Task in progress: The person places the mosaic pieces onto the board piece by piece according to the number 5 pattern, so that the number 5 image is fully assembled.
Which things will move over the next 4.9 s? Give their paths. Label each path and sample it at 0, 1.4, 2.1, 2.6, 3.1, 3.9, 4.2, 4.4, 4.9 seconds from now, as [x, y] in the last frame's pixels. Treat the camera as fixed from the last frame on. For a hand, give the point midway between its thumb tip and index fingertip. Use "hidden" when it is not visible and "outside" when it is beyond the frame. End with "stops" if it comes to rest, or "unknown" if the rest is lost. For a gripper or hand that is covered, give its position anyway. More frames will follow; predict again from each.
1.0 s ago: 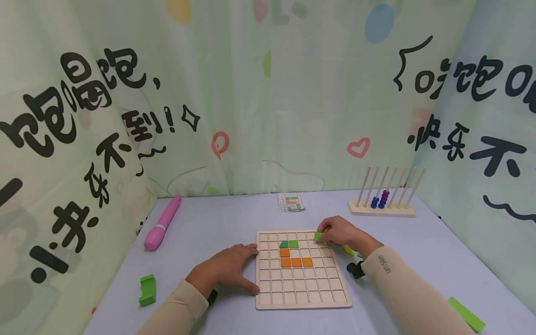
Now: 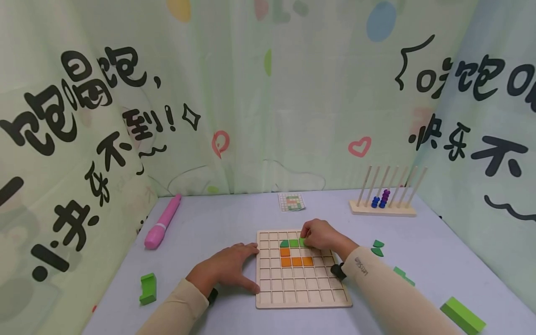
light green square tile: [363, 254] [363, 254] [362, 252] [360, 245] [341, 242] [315, 240] stops
right hand: [311, 239] [349, 239] [366, 251] [365, 242] [347, 239] [321, 238] stops

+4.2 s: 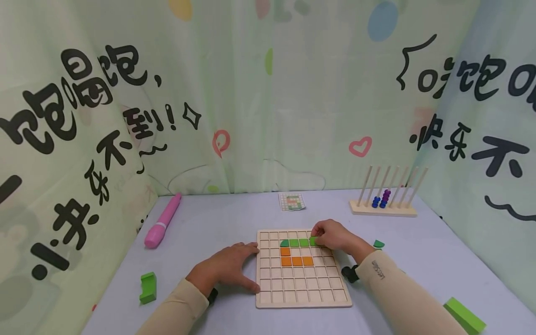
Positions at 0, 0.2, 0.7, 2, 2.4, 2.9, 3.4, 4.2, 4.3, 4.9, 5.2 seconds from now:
yellow quarter-circle tile: [349, 249] [349, 249] [349, 249] [349, 249] [350, 248] [350, 244] [335, 248] [316, 254] [315, 256] [317, 261] [317, 261]
right hand: [320, 238] [320, 238] [320, 238] [355, 248] [355, 248] [354, 246] [340, 247] [323, 255] stops

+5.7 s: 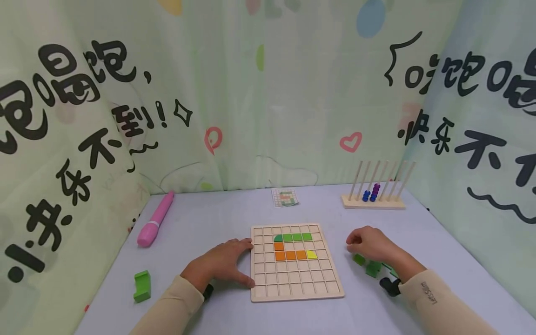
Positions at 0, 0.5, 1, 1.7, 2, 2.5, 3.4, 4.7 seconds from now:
medium green square tile: hidden [374, 263] [374, 264] [363, 255] [343, 254] [319, 260] [313, 266] [314, 265]
right hand: [352, 245] [376, 259] [378, 261] [368, 253] [351, 252] [326, 257] [319, 261] [372, 268]

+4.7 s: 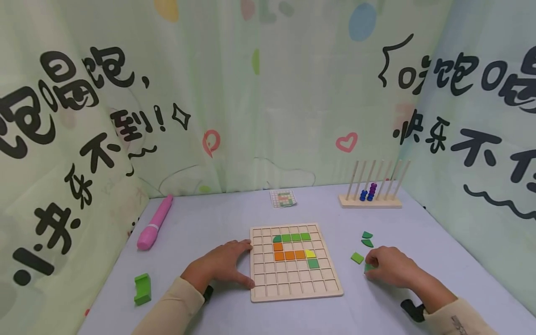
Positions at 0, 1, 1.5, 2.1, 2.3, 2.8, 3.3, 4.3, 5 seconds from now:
medium green square tile: [368, 268] [354, 259] [329, 263] [317, 271] stops
dark green quarter-circle tile: [367, 234] [367, 234] [367, 234] [367, 234] [367, 234] [367, 234] [367, 234] [365, 235] [346, 240]
right hand: [369, 266] [359, 257] [336, 259] [322, 266] [322, 269] [321, 271] [333, 257] [373, 235] [350, 239]

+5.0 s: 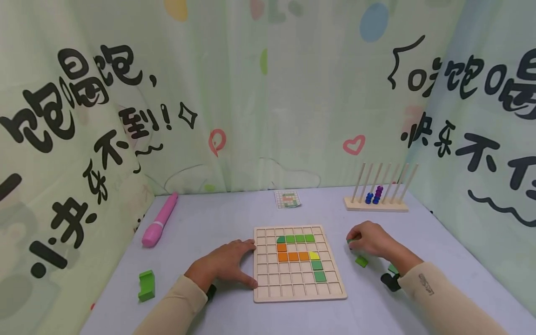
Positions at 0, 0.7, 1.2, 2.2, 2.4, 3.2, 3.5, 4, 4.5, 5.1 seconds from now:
dark green quarter-circle tile: [350, 242] [325, 285] stops
medium green square tile: [393, 269] [393, 269] [393, 269] [393, 269] [393, 269] [393, 269] [392, 269] [377, 261] [334, 273] [311, 287]
right hand: [355, 241] [328, 279] [325, 285] [328, 285] [336, 276] [400, 269] [399, 268] [383, 259] [340, 270] [319, 283]

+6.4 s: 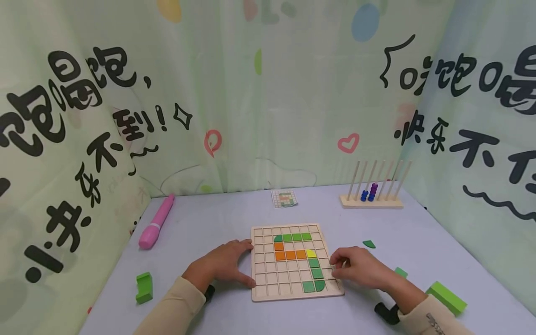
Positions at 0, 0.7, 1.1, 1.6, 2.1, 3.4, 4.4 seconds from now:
medium green square tile: [401, 273] [398, 273] [395, 268] [372, 258] [334, 264] [295, 288] [296, 287]
right hand: [337, 268] [401, 270] [397, 264] [375, 256] [338, 262] [302, 285] [368, 241]

